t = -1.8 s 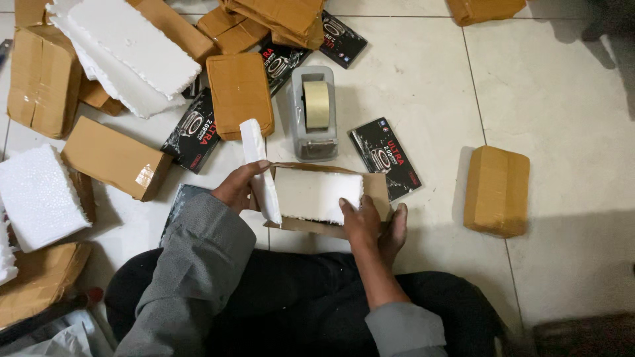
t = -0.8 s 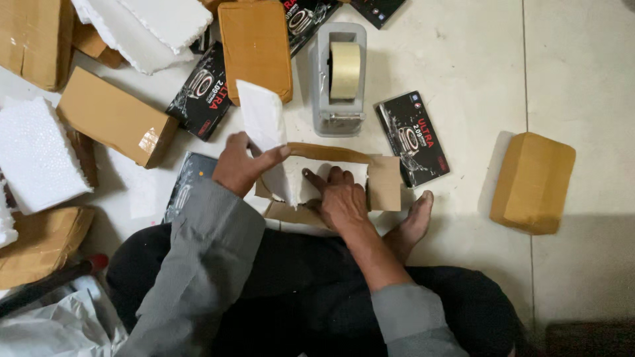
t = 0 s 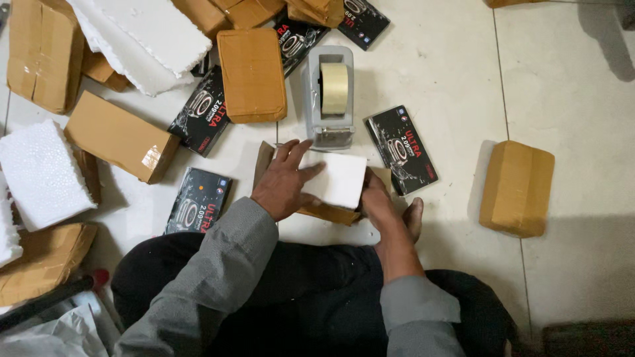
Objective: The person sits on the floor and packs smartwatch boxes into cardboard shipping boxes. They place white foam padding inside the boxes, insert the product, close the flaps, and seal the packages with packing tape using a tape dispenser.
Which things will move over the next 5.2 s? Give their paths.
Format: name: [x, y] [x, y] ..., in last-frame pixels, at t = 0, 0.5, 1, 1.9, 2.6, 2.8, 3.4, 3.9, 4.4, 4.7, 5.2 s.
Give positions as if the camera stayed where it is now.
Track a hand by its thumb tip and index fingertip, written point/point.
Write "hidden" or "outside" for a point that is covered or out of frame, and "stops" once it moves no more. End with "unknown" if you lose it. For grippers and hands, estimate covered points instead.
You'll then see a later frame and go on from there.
open cardboard shipping box: [313, 188] [330, 195] [314, 202] [320, 195] [353, 194] [360, 192] [354, 186] [325, 165] [324, 166] [328, 168] [349, 168]
thin white foam sheet: [329, 178] [323, 194] [321, 199] [327, 187] [354, 194] [363, 194] [356, 185] [322, 170] [325, 169] [326, 173] [327, 179]
black Ultra smartwatch box: [401, 151] [401, 151] [401, 151] [401, 151] [401, 151] [401, 151] [401, 151] [401, 151] [425, 135] [332, 148] [342, 177]
gray tape dispenser: [329, 96] [329, 96] [329, 96] [329, 96] [329, 96] [343, 90] [383, 63] [373, 71] stops
left hand: [317, 206]/[324, 164] [324, 232]/[296, 227] [298, 212]/[301, 175] [320, 204]/[297, 156] [334, 192]/[322, 187] [344, 140]/[315, 133] [352, 108]/[345, 90] [312, 179]/[313, 141] [327, 185]/[324, 143] [335, 161]/[313, 139] [318, 182]/[328, 145]
right hand: [350, 179]/[349, 167] [348, 187]/[373, 177] [358, 190]/[390, 178] [371, 181]/[398, 175] [381, 185]/[401, 173] [373, 190]/[403, 177] [361, 187]/[401, 163] [360, 151]/[364, 150] [406, 155]/[441, 147] [359, 175]/[336, 164] [336, 191]/[372, 156]

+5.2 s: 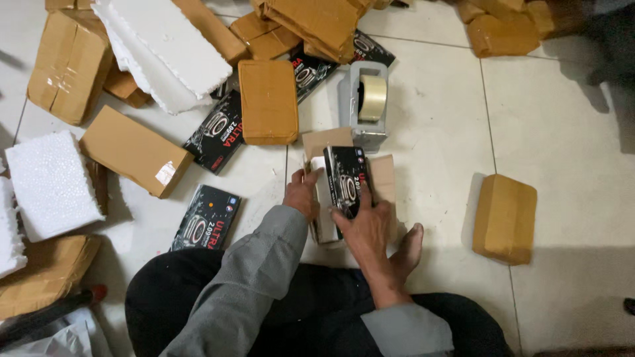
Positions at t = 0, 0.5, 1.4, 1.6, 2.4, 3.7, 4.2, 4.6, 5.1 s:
open cardboard shipping box: [342, 188] [340, 188] [335, 198] [331, 198] [321, 205] [318, 203] [347, 215] [353, 216] [354, 216]
thin white foam sheet: [320, 198] hidden hidden hidden hidden [336, 184] hidden hidden hidden
black Ultra smartwatch box: [348, 186] [339, 186] [338, 200] [332, 200] [321, 208] [312, 207] [350, 214] [349, 215] [354, 211]
left hand: [312, 201]/[323, 166] [329, 192]/[315, 172] [327, 204]/[314, 182] [335, 192]/[309, 162] [288, 215]/[285, 210] [309, 160]/[291, 154] [310, 192]/[292, 193] [315, 202]/[299, 192] [311, 203]/[299, 214]
right hand: [331, 210]/[366, 178] [326, 213]/[358, 179] [363, 197]/[364, 196] [349, 201]/[356, 199] [347, 204]/[354, 192] [339, 198]/[350, 202] [389, 177]/[395, 171] [336, 238]/[358, 186] [339, 239]/[362, 191]

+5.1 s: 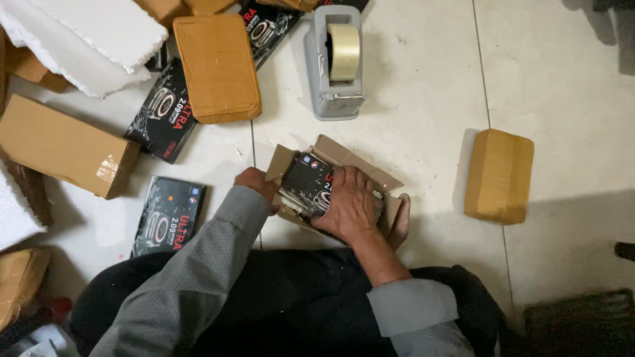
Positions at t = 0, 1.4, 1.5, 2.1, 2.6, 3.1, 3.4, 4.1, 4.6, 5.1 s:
open cardboard shipping box: [330, 193] [333, 196] [333, 196] [337, 202] [331, 193] [311, 184] [309, 175] [309, 177] [306, 175] [297, 176]
black Ultra smartwatch box: [325, 190] [330, 191] [332, 192] [336, 204] [337, 194] [314, 189] [315, 180] [314, 180] [308, 180] [307, 191]
left hand: [283, 184]/[272, 197] [301, 164]/[302, 166] [304, 168]/[295, 161] [312, 183]/[296, 151] [357, 234]/[318, 157] [331, 225]/[294, 148] [335, 219]/[335, 163] [325, 222]/[315, 157] [317, 215]/[307, 155] [303, 199]/[304, 163]
right hand: [314, 221]/[335, 167] [319, 217]/[348, 166] [318, 217]/[347, 165] [382, 238]/[392, 229] [370, 225]/[372, 215] [361, 204]/[372, 205] [345, 216]/[354, 212] [335, 192]/[334, 198] [341, 183]/[348, 157] [323, 194]/[322, 171]

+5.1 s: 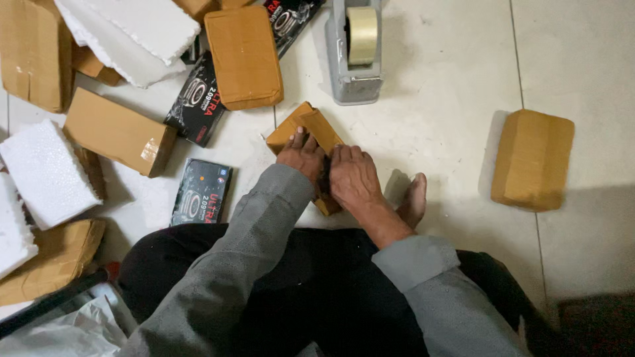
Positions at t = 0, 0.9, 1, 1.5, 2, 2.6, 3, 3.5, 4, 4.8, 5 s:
open cardboard shipping box: [313, 154] [313, 151] [315, 157] [305, 156] [310, 153] [332, 172] [337, 220] [338, 225] [344, 220] [351, 211] [350, 206]
black Ultra smartwatch box: [322, 169] [317, 161] [314, 163] [302, 160] [302, 153] [331, 174] [335, 227] [328, 229] [332, 220] [343, 204] [343, 200]
left hand: [320, 177]/[321, 141] [322, 194]/[297, 139] [316, 194]/[281, 136] [320, 176]/[253, 146] [267, 137]/[276, 127] [320, 165]/[305, 138] [334, 214]/[300, 162] [332, 183]/[319, 153] [326, 185]/[300, 155] [365, 229]/[334, 166] [366, 243]/[332, 170]
right hand: [338, 172]/[337, 148] [332, 191]/[330, 153] [335, 183]/[328, 154] [319, 169]/[319, 130] [327, 157]/[324, 135] [340, 167]/[344, 139] [348, 194]/[349, 174] [345, 199]/[369, 145] [350, 182]/[370, 155] [358, 171]/[381, 149] [371, 168]/[385, 152]

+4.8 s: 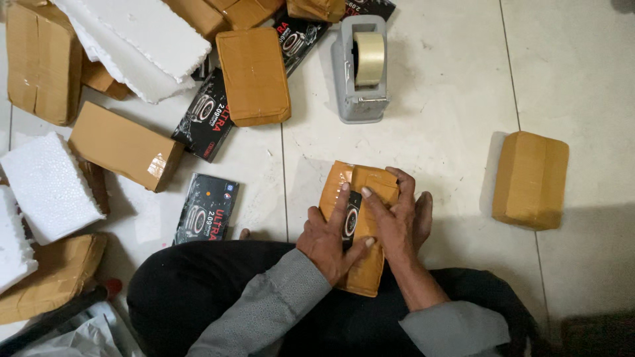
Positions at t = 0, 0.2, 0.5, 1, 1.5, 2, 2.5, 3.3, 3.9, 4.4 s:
open cardboard shipping box: [357, 226] [356, 222] [352, 215] [336, 189] [331, 182] [337, 185] [342, 181] [339, 170] [330, 163] [321, 161]
thin white foam sheet: hidden hidden hidden hidden hidden hidden hidden [341, 217] [401, 165] [395, 155]
black Ultra smartwatch box: [351, 220] [350, 216] [348, 211] [331, 185] [331, 181] [337, 185] [342, 182] [334, 185] [316, 172] [316, 164]
left hand: [372, 245]/[342, 183] [373, 259]/[340, 187] [376, 249]/[335, 181] [359, 208]/[315, 153] [321, 183]/[293, 150] [290, 180]/[285, 139] [333, 190]/[310, 166] [326, 165]/[326, 173] [302, 155]/[306, 157] [295, 150]/[296, 152]
right hand: [365, 188]/[388, 167] [378, 186]/[391, 170] [362, 188]/[381, 159] [345, 161]/[361, 131] [334, 171]/[369, 134] [397, 201]/[411, 167] [378, 197]/[379, 193] [372, 164]/[367, 168] [433, 168]/[439, 151] [365, 204]/[354, 186]

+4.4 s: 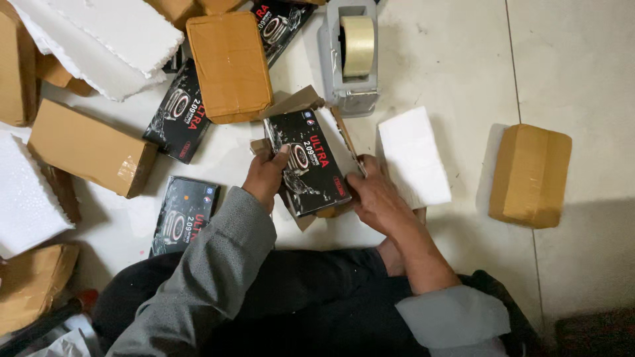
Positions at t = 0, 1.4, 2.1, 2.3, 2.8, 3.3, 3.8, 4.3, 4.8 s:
open cardboard shipping box: [313, 159] [323, 174] [321, 181] [325, 185] [322, 185] [326, 190] stops
white foam padding block: [335, 144] [291, 153] hidden hidden hidden hidden hidden hidden hidden
black Ultra smartwatch box: [307, 163] [324, 173] [323, 181] [328, 184] [325, 182] [327, 183] [328, 189] stops
left hand: [284, 147]/[285, 149] [313, 169]/[270, 144] [309, 186]/[279, 171] [308, 193]/[292, 184] [312, 177]/[286, 172] [312, 202]/[286, 186] [323, 198]/[292, 184] [316, 186]/[287, 162] [327, 202]/[291, 158]
right hand: [360, 205]/[349, 186] [345, 201]/[352, 155] [343, 198]/[379, 140] [343, 201]/[373, 145] [338, 207]/[336, 171] [330, 245]/[332, 163] [333, 216]/[346, 149] [349, 215]/[352, 173] [351, 213]/[364, 163]

